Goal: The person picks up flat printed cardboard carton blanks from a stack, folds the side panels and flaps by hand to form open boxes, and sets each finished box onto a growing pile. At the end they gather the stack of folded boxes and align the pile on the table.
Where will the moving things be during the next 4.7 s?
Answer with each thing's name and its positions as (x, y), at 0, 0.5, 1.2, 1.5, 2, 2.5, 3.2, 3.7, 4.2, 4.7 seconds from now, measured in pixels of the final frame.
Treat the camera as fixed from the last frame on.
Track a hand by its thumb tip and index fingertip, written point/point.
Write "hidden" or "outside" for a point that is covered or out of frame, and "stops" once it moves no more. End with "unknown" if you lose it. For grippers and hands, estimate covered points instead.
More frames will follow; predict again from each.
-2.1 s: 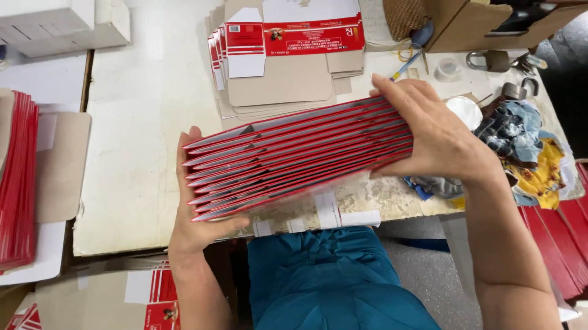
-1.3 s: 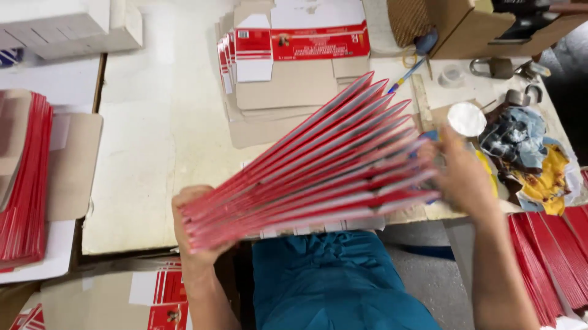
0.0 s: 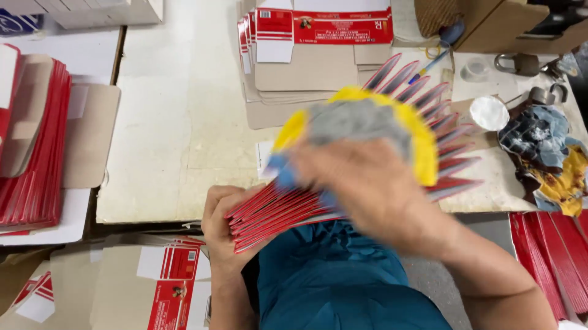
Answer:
stack of flattened red cartons: (335, 165) (349, 164) (315, 149) (287, 143) (269, 154) (267, 148) (305, 129) (293, 141) (283, 145) (273, 133)
yellow, grey and blue cloth pad: (356, 139) (332, 176) (431, 119) (428, 171) stops
left hand: (288, 224)/(255, 188) (276, 215)/(252, 194) (268, 207)/(231, 177) (224, 191)/(191, 168) (218, 207)/(194, 171) (220, 231)/(138, 186) (209, 250)/(167, 221) (96, 292)/(118, 190) (90, 213)/(140, 182) (341, 266)/(363, 259)
right hand: (331, 179)/(300, 156) (303, 244)/(256, 222) (406, 150)/(391, 121) (441, 133)/(497, 83) (353, 160)/(323, 54) (356, 168)/(364, 63) (375, 160)/(391, 111) (362, 172)/(382, 77) (354, 176)/(367, 76) (349, 166)/(369, 59)

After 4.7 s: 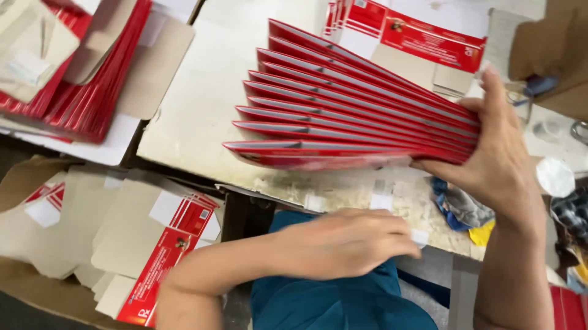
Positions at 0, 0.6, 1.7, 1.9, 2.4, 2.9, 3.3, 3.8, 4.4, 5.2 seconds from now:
stack of flattened red cartons: (356, 112) (340, 109) (355, 124) (353, 130) (347, 129) (344, 125) (344, 132) (354, 112) (359, 111) (367, 103)
yellow, grey and blue cloth pad: (466, 211) (437, 207) (283, 61) (283, 65) (274, 57) (239, 31) (239, 78) (201, 94) (232, 104) (232, 104)
left hand: (388, 256)/(412, 257) (440, 228)/(448, 213) (280, 89)/(277, 72) (278, 97)/(275, 73) (248, 64)/(251, 60) (230, 37)/(241, 25) (225, 76)/(240, 64) (211, 137)/(226, 112) (259, 168)/(222, 81) (295, 123)/(251, 40)
right hand: (416, 168)/(496, 69) (410, 160)/(479, 65) (406, 162)/(480, 71) (406, 165)/(479, 74) (411, 164)/(458, 89) (412, 168)/(476, 85) (411, 172)/(471, 89) (413, 163)/(470, 86) (415, 158)/(480, 72) (443, 145)/(487, 56)

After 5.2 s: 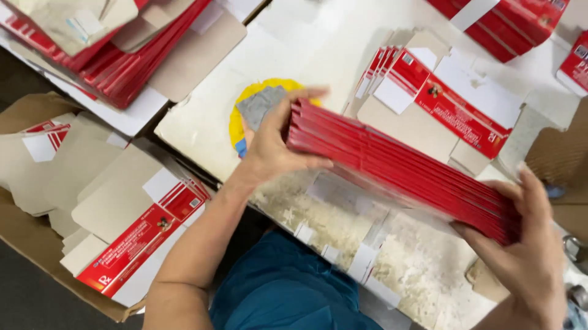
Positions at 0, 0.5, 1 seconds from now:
stack of flattened red cartons: (402, 172) (418, 145) (411, 162)
left hand: (331, 170)/(313, 83) (355, 152)/(369, 109) (361, 148)/(364, 140)
right hand: (461, 230)/(527, 166) (450, 201)/(509, 135) (449, 211)/(508, 146)

